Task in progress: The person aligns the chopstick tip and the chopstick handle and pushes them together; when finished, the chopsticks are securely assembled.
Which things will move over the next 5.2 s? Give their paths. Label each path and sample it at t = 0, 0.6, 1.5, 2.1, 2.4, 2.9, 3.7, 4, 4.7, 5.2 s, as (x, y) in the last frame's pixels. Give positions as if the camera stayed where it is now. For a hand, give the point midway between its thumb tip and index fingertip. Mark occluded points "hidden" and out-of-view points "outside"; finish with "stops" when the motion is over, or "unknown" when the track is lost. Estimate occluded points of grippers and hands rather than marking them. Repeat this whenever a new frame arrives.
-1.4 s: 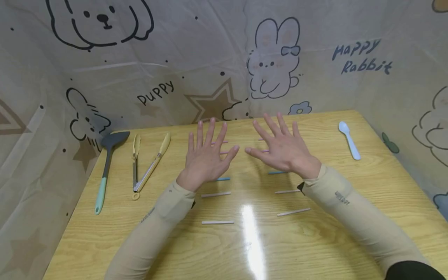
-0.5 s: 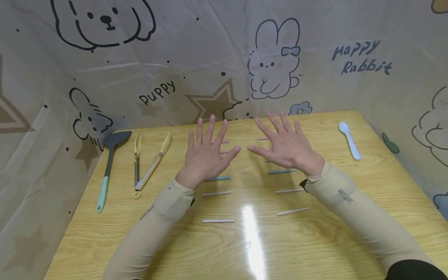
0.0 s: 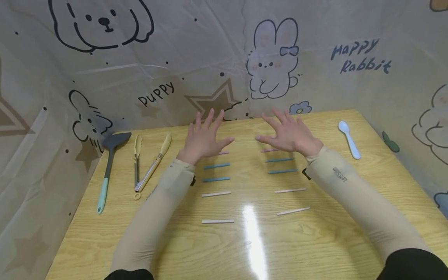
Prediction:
pink chopstick handle: (222, 142) (222, 142) (220, 142) (218, 134) (221, 129) (232, 128) stops
pink chopstick tip: (262, 140) (262, 140) (265, 139) (263, 130) (255, 126) (246, 127) stops
left hand: (228, 125) (220, 136) (218, 142) (214, 137) (217, 132) (225, 130) stops
right hand: (258, 126) (268, 135) (266, 139) (265, 131) (258, 127) (250, 128) stops

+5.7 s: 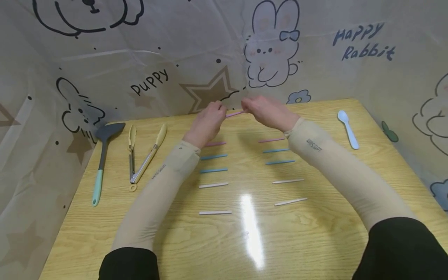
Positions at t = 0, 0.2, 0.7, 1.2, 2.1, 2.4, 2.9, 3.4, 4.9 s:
pink chopstick handle: (230, 115) (227, 115) (213, 116) (197, 126) (186, 130) (186, 129) hidden hidden (184, 137)
pink chopstick tip: (239, 113) (237, 112) (223, 101) (199, 115) (188, 121) (187, 121) (187, 121) hidden (186, 124)
left hand: (221, 117) (219, 116) (207, 123) (194, 134) (183, 138) (183, 139) (184, 136) (209, 134) (216, 144)
right hand: (244, 113) (241, 112) (238, 111) (241, 117) (242, 122) (243, 123) (243, 124) (235, 126) (263, 141)

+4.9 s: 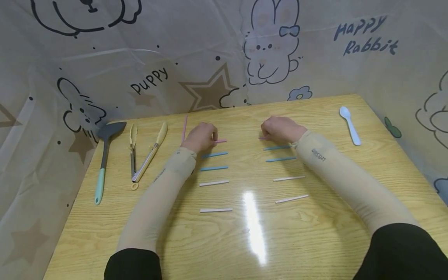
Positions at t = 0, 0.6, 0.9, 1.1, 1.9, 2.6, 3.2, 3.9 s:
pink chopstick handle: (219, 142) (219, 141) (222, 130) (225, 125) (229, 121) stops
pink chopstick tip: (264, 138) (262, 136) (253, 127) (250, 123) (241, 119) stops
left hand: (216, 143) (215, 140) (217, 131) (220, 127) (225, 123) stops
right hand: (263, 138) (262, 134) (255, 128) (251, 124) (245, 121) stops

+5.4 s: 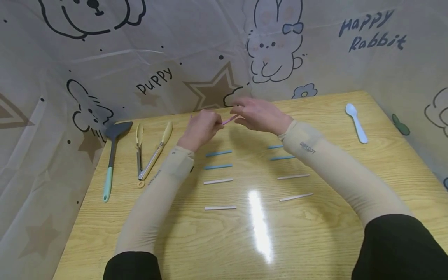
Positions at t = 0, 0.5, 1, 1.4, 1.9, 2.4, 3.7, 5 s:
pink chopstick handle: (225, 123) (206, 125) (199, 130) (198, 134) (198, 134) hidden (194, 140) (194, 140)
pink chopstick tip: (234, 117) (210, 111) (201, 118) (198, 121) (198, 122) hidden (196, 123) (196, 123)
left hand: (222, 127) (206, 132) (200, 135) (197, 136) (197, 136) (200, 133) (225, 156) (224, 152)
right hand: (235, 120) (238, 120) (239, 123) (240, 125) (242, 126) (247, 127) (278, 149) (275, 145)

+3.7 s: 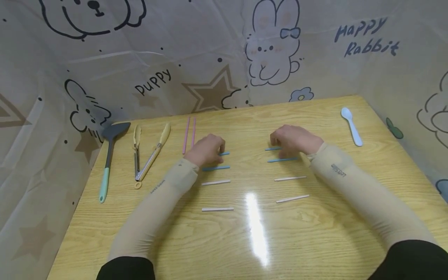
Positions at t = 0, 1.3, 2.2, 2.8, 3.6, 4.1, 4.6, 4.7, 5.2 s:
blue chopstick handle: (224, 154) (225, 153) (233, 138) (237, 135) stops
blue chopstick tip: (273, 149) (268, 147) (252, 134) (246, 135) (246, 135) (246, 134) stops
left hand: (222, 158) (222, 153) (227, 140) (231, 137) (231, 137) (230, 137) (229, 134) (230, 133) (234, 135)
right hand: (275, 150) (272, 147) (257, 134) (252, 135) (251, 135) (252, 133) (251, 130) stops

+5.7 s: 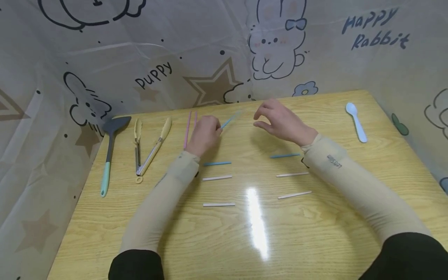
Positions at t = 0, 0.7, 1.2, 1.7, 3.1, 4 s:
blue chopstick handle: (223, 126) (211, 128) (212, 134) stops
blue chopstick tip: (233, 117) (213, 116) stops
blue chopstick handle: (218, 164) (218, 164) (218, 164) (218, 164) (226, 163) (228, 147)
blue chopstick tip: (285, 156) (285, 156) (285, 156) (285, 156) (276, 157) (272, 146)
left hand: (221, 131) (208, 130) (210, 130) (211, 131) (222, 165) (223, 149)
right hand: (254, 124) (257, 130) (259, 132) (261, 134) (278, 157) (276, 146)

